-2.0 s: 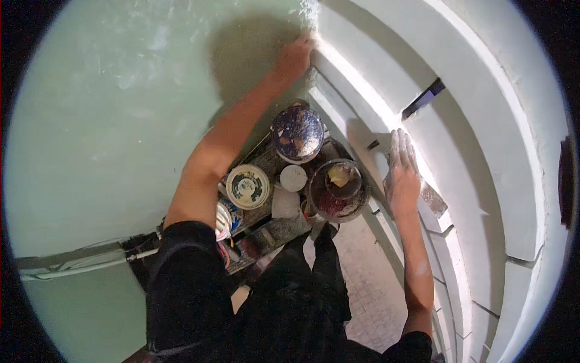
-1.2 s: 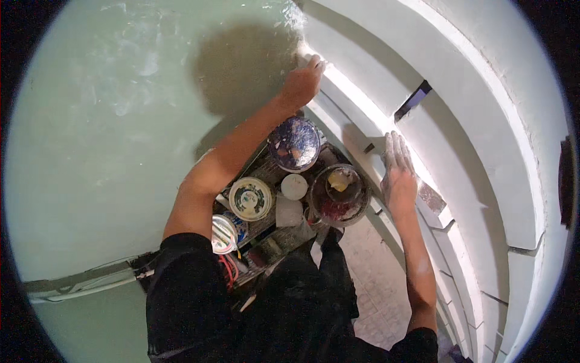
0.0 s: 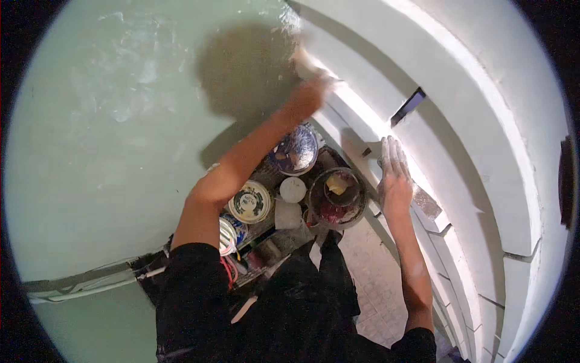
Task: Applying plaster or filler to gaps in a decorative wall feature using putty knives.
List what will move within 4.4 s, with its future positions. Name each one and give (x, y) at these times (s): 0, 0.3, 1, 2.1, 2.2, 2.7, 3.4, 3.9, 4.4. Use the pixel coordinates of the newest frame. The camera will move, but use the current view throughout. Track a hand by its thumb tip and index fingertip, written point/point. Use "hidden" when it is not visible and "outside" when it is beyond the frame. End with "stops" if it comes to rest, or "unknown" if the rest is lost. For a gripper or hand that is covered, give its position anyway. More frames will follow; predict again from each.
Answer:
metal putty knife with dark handle: (421, 198) (394, 171) (501, 316) (508, 275) (507, 277) (507, 269) (505, 266) stops
folded white sandpaper: (332, 83) (323, 63) (529, 209) (457, 82) (411, 29) (418, 32) (492, 116) outside (373, 5)
left hand: (320, 92)/(329, 81) (313, 64)/(320, 59) (520, 214)/(527, 198) (437, 86)/(438, 80) (375, 23)/(386, 17) (364, 12)/(379, 7) (475, 109)/(478, 99) outside outside
right hand: (389, 174)/(386, 140) (396, 183)/(401, 146) (508, 257)/(531, 224) (496, 206)/(512, 161) (493, 209)/(511, 166) (490, 207)/(511, 161) (486, 201)/(511, 162) (490, 207)/(512, 161) unknown

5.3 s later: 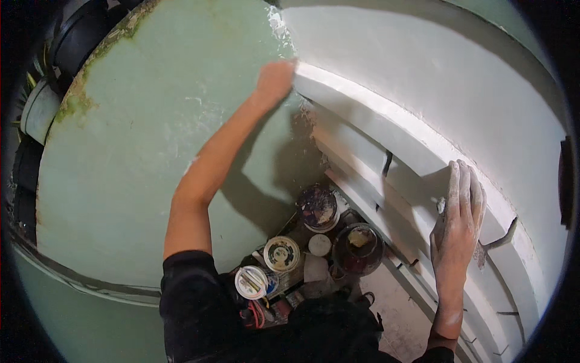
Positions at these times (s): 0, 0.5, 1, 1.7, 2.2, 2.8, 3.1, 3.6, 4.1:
metal putty knife with dark handle: (479, 254) (482, 259) (449, 209) (457, 208) (459, 205) (408, 284) (406, 282) stops
folded white sandpaper: (294, 65) hidden hidden hidden hidden (359, 246) (397, 257) (388, 233) (398, 243)
left hand: (291, 69)/(292, 66) (285, 73)/(287, 68) (288, 112)/(290, 106) (320, 145)/(323, 137) (313, 138)/(314, 133) (355, 250)/(357, 242) (392, 263)/(394, 254) (384, 240)/(391, 230) (389, 250)/(397, 243)
right hand: (458, 215)/(456, 166) (460, 224)/(456, 168) (461, 225)/(456, 168) (459, 203)/(458, 165) (462, 210)/(459, 168) (412, 290)/(412, 267) (405, 278)/(407, 263) stops

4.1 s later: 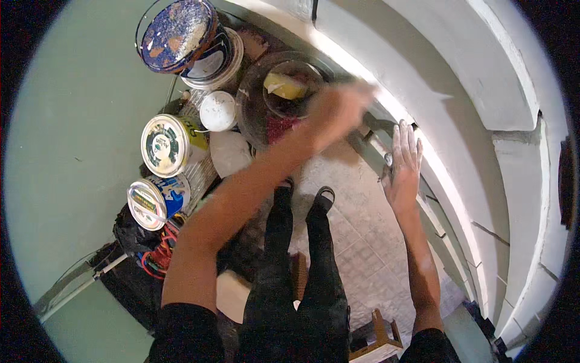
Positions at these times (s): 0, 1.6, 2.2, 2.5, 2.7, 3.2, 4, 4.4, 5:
metal putty knife with dark handle: (388, 162) (422, 197) (409, 132) (405, 128) (403, 129) (403, 126) (400, 122) (396, 120) (402, 128)
folded white sandpaper: (372, 90) (347, 175) (404, 137) (403, 132) (402, 127) (403, 122) (398, 115) (395, 113) (400, 122)
left hand: (353, 102)/(367, 88) (340, 174)/(336, 158) (402, 147)/(389, 106) (397, 140)/(392, 99) (399, 134)/(389, 92) (398, 129)/(388, 88) (399, 125)/(385, 84) (394, 125)/(386, 84) (393, 131)/(389, 88)
right hand: (393, 165)/(397, 128) (422, 184)/(430, 183) (417, 162)/(425, 140) (405, 153)/(415, 132) (403, 152)/(411, 131) (403, 151)/(412, 128) (399, 151)/(407, 128) (396, 146)/(402, 125) (400, 152)/(408, 132)

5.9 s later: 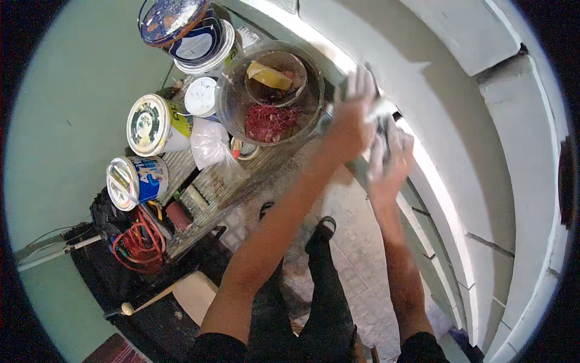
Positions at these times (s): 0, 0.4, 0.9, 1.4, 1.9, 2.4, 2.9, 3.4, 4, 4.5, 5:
metal putty knife with dark handle: (381, 118) (387, 121) (401, 140) (396, 131) (396, 130) (397, 130) (378, 101) (431, 161) (429, 161) (423, 187) (410, 140)
folded white sandpaper: (381, 109) (384, 113) (398, 138) (394, 125) (393, 126) (395, 130) (376, 83) (395, 109) (351, 71) (365, 89) (364, 97)
left hand: (374, 116)/(366, 72) (377, 124)/(372, 78) (391, 140)/(387, 99) (387, 134)/(381, 91) (381, 129)/(377, 86) (381, 128)/(377, 82) (363, 97)/(368, 65) (390, 118)/(382, 107) (341, 77)/(344, 70) (355, 109)/(362, 94) (349, 103)/(363, 91)
right hand: (381, 143)/(392, 122) (384, 141)/(392, 118) (400, 166)/(410, 144) (396, 155)/(407, 135) (395, 153)/(405, 132) (392, 152)/(401, 130) (379, 129)/(388, 105) (422, 185)/(437, 174) (416, 186)/(432, 178) (409, 207)/(426, 202) (405, 156)/(418, 143)

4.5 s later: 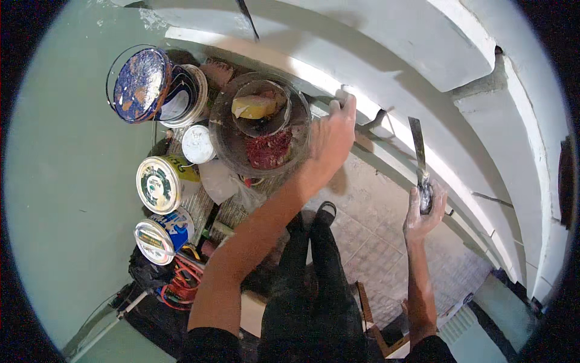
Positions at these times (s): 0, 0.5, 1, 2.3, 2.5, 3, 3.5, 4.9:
metal putty knife with dark handle: (421, 168) (399, 133) (399, 130) (372, 107) (376, 111) (374, 107) (380, 109) (338, 90)
folded white sandpaper: (345, 93) (347, 101) (335, 96) (244, 51) (294, 75) (258, 59) (361, 108) (223, 42)
left hand: (342, 116)/(344, 99) (335, 111)/(344, 96) (327, 94)/(321, 96) (259, 70)/(250, 61) (283, 85)/(280, 77) (264, 63)/(258, 68) (357, 116)/(349, 125) (226, 49)/(225, 55)
right hand: (414, 188)/(427, 180) (398, 149)/(407, 134) (398, 144)/(406, 131) (380, 128)/(384, 111) (385, 132)/(390, 114) (383, 129)/(386, 111) (386, 129)/(390, 113) (356, 113)/(350, 84)

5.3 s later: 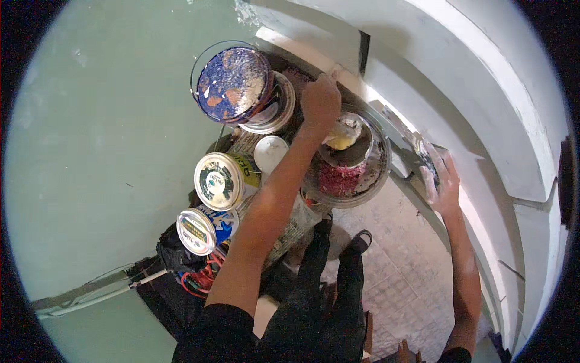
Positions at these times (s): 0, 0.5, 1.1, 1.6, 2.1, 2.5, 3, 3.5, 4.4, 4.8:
metal putty knife with dark handle: (417, 143) (419, 148) (416, 145) (419, 147) (438, 157) (476, 210) (465, 240) (444, 260) (372, 225) (396, 210)
folded white sandpaper: (334, 73) (318, 58) (293, 56) (359, 92) (350, 88) (394, 123) (447, 174) (434, 163) (394, 237) (436, 232)
left hand: (330, 83)/(327, 86) (322, 69)/(315, 62) (307, 67)/(302, 57) (351, 105)/(345, 101) (360, 107)/(352, 102) (399, 142)/(393, 139) (433, 186)/(427, 175) (428, 181)/(423, 171) (395, 245)/(390, 248) (383, 235)/(398, 225)
right hand: (425, 169)/(429, 143) (428, 171)/(430, 149) (426, 169)/(428, 147) (424, 171)/(429, 150) (438, 180)/(446, 161) (465, 231)/(476, 217) (454, 255)/(466, 244) (434, 277)/(444, 268) (396, 277)/(406, 259) (433, 237)/(433, 227)

